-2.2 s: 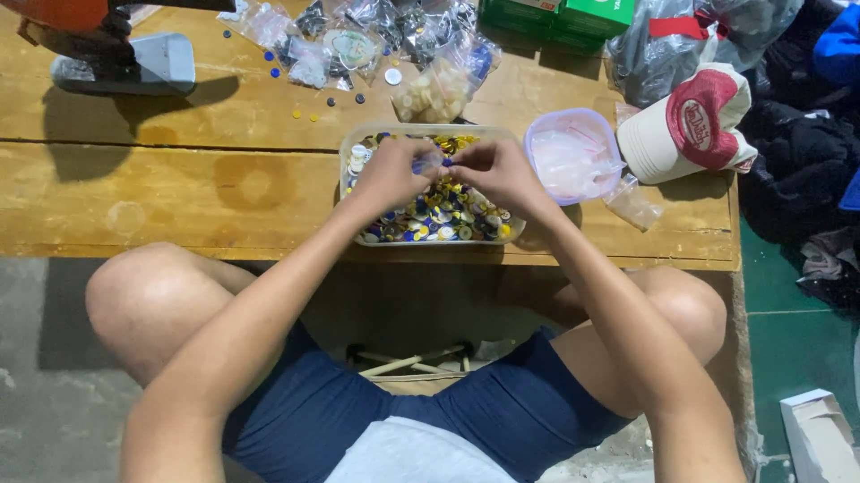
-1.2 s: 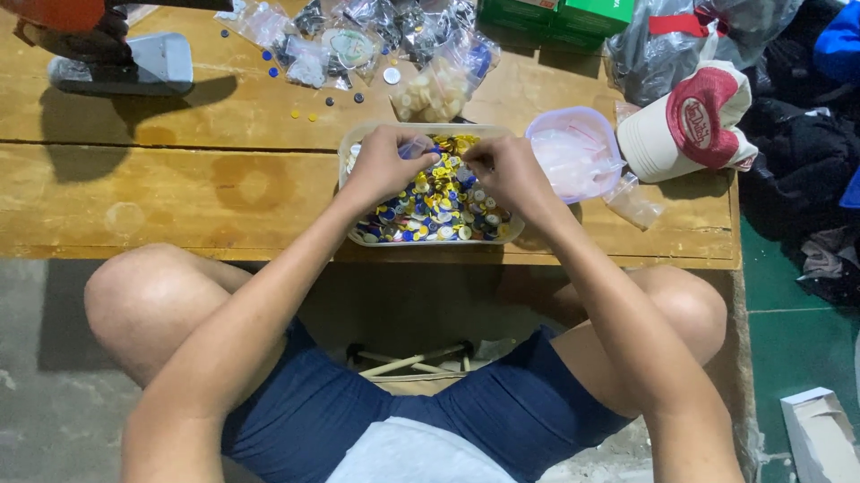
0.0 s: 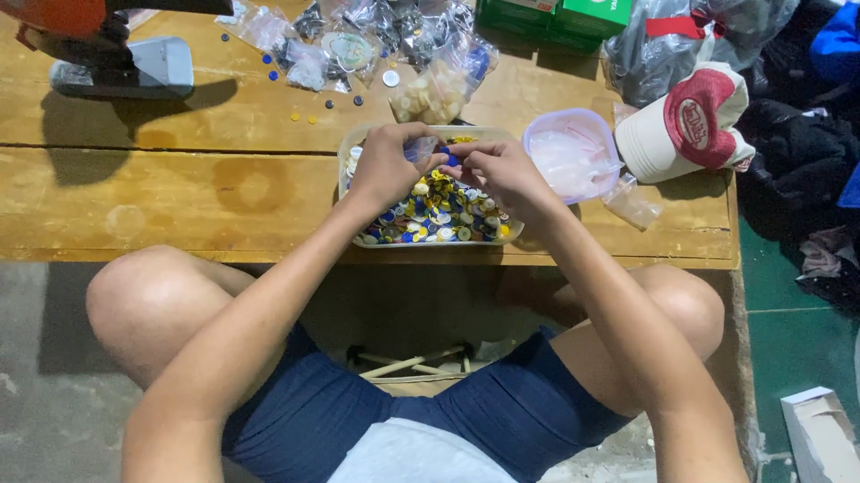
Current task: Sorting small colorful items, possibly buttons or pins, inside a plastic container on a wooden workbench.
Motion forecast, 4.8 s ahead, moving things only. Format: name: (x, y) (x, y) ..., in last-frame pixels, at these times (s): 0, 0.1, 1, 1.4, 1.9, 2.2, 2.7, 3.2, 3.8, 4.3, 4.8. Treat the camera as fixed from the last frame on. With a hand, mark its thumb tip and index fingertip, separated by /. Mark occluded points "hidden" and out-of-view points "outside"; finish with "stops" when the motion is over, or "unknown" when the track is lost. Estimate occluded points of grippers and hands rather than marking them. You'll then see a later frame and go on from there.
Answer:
small clear plastic bag of blue buttons: (421, 150) (427, 152) (429, 158) (393, 125) (416, 191) (397, 159) (390, 169) (399, 165) (405, 163) (397, 156) (408, 162)
left hand: (443, 157)/(447, 139) (447, 164)/(450, 142) (450, 175)/(447, 134) (421, 117)/(420, 110) (416, 212)/(417, 194) (399, 169)/(400, 166) (379, 185)/(384, 170) (396, 181)/(397, 164) (401, 185)/(403, 169) (397, 166)/(400, 161) (400, 176)/(403, 165)
right hand: (463, 164)/(446, 148) (467, 166)/(447, 150) (449, 155)/(441, 129) (459, 171)/(457, 165) (460, 185)/(461, 179) (462, 190)/(464, 184) (423, 194)/(417, 187) (416, 186)/(412, 177) (437, 163)/(427, 158) (422, 191)/(415, 177) (423, 173)/(419, 166)

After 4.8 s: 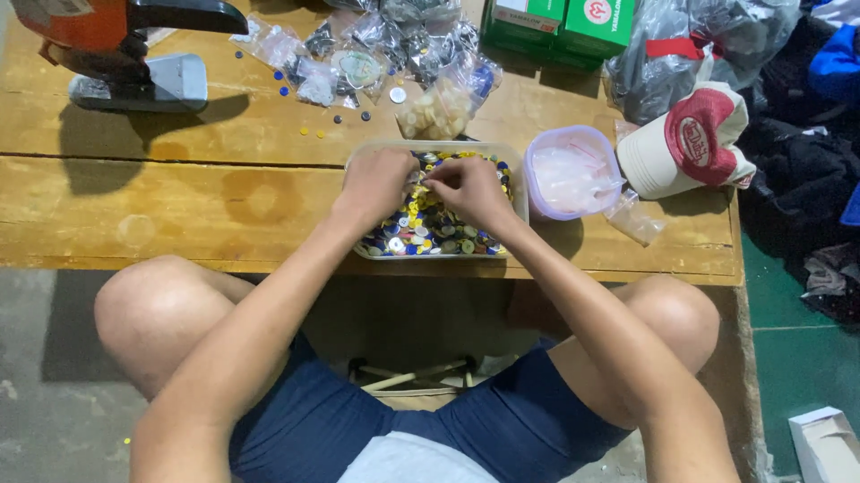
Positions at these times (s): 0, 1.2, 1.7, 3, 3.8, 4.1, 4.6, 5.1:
small clear plastic bag of blue buttons: (414, 176) (420, 163) (415, 162) (413, 159) (417, 160) (423, 169) (413, 161) (433, 173)
left hand: (407, 189)/(409, 178) (433, 171)/(443, 159) (435, 172)/(440, 156) (430, 160)/(436, 148) (439, 168)/(445, 146) (432, 179)/(443, 169) (440, 172)/(434, 128) (452, 193)/(446, 145)
right hand: (429, 186)/(425, 180) (449, 174)/(441, 162) (450, 160)/(442, 168) (448, 171)/(431, 157) (449, 179)/(436, 153) (444, 177)/(434, 156) (459, 163)/(453, 144) (473, 168)/(459, 136)

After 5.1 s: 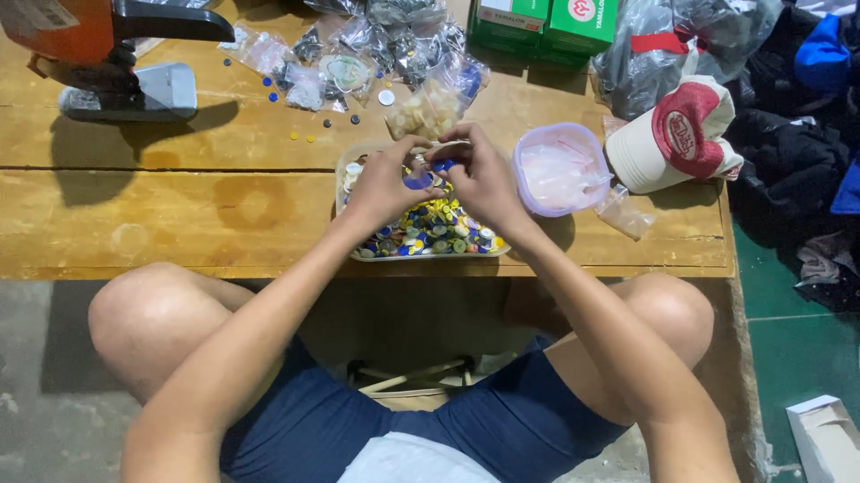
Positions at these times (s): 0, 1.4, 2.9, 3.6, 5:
small clear plastic bag of blue buttons: (419, 174) (391, 136) (382, 145) (384, 158) (393, 180)
left hand: (439, 193)/(432, 146) (417, 126)/(435, 108) (413, 114)/(385, 121) (401, 174)/(386, 158) (385, 195)/(377, 168)
right hand: (458, 168)/(443, 136) (434, 178)/(430, 179) (424, 195)/(416, 183) (418, 214)/(418, 208) (415, 209)/(412, 207)

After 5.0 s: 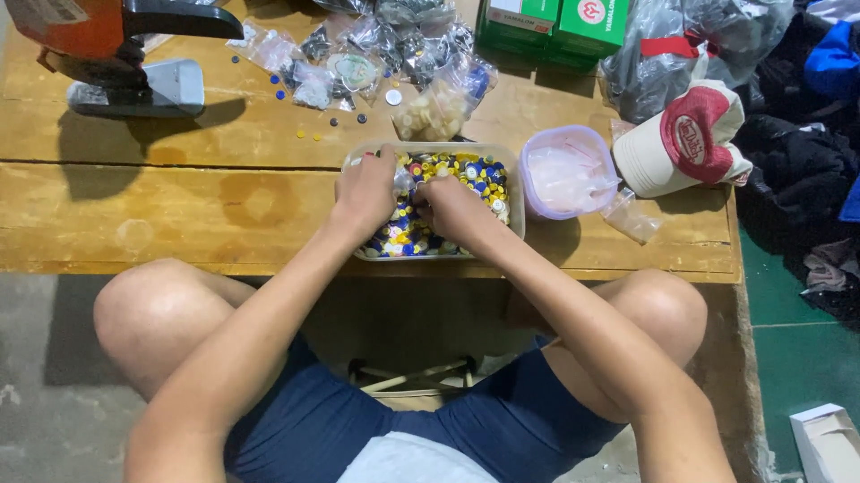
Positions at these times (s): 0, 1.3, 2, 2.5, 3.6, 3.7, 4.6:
small clear plastic bag of blue buttons: (400, 180) (398, 170) (394, 160) (395, 154) (408, 179) (408, 180) (403, 166)
left hand: (392, 194)/(385, 168) (416, 194)/(408, 170) (415, 184)/(407, 159) (407, 173)/(412, 150) (412, 192)/(427, 170) (414, 193)/(425, 174) (414, 183)/(421, 162)
right hand: (422, 209)/(418, 207) (431, 185)/(416, 180) (432, 186)/(418, 174) (435, 189)/(416, 168) (434, 189)/(417, 171) (428, 188)/(415, 168) (429, 180)/(418, 164)

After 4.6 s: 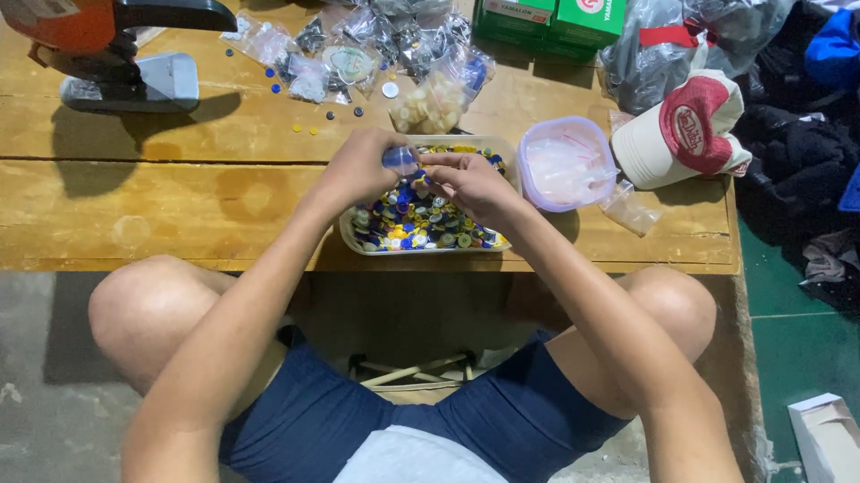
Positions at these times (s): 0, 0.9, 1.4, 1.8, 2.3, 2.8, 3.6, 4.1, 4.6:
left hand: (410, 176)/(418, 155) (413, 158)/(414, 147) (412, 176)/(425, 162) (408, 166)/(429, 152) (407, 173)/(424, 155) (426, 162)/(426, 143) (405, 171)/(427, 156) (410, 176)/(427, 158) (415, 166)/(417, 153)

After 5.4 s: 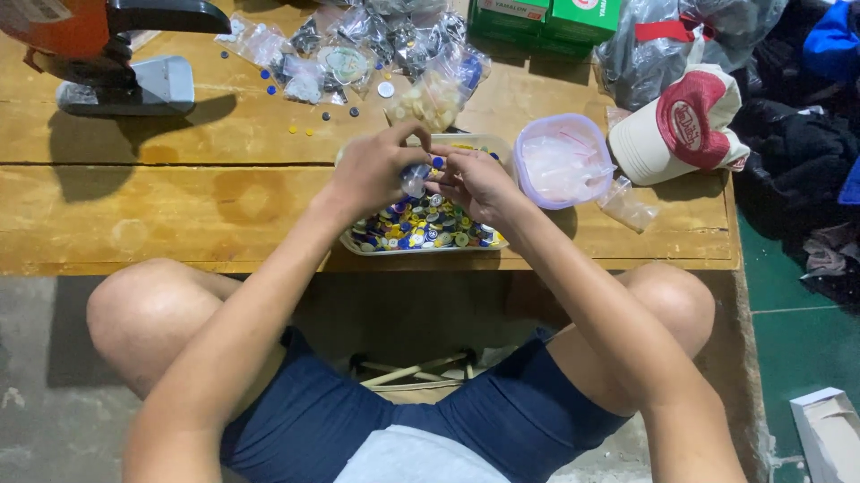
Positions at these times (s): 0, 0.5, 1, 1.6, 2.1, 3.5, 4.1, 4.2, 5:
small clear plastic bag of blue buttons: (414, 178) (412, 176) (389, 191) (391, 190) (396, 162) (416, 167) (420, 166) (419, 167) (378, 137)
left hand: (417, 172)/(422, 171) (413, 173)/(424, 169) (378, 194)/(389, 186) (377, 192)/(388, 186) (410, 179)/(413, 163) (435, 189)/(431, 154) (441, 189)/(429, 156) (443, 189)/(433, 153) (366, 93)/(381, 102)
right hand: (441, 175)/(424, 145) (430, 152)/(433, 165) (414, 200)/(404, 193) (400, 206)/(397, 197) (418, 179)/(410, 166) (442, 168)/(424, 127) (443, 170)/(416, 133) (439, 169)/(418, 133) (430, 191)/(432, 192)

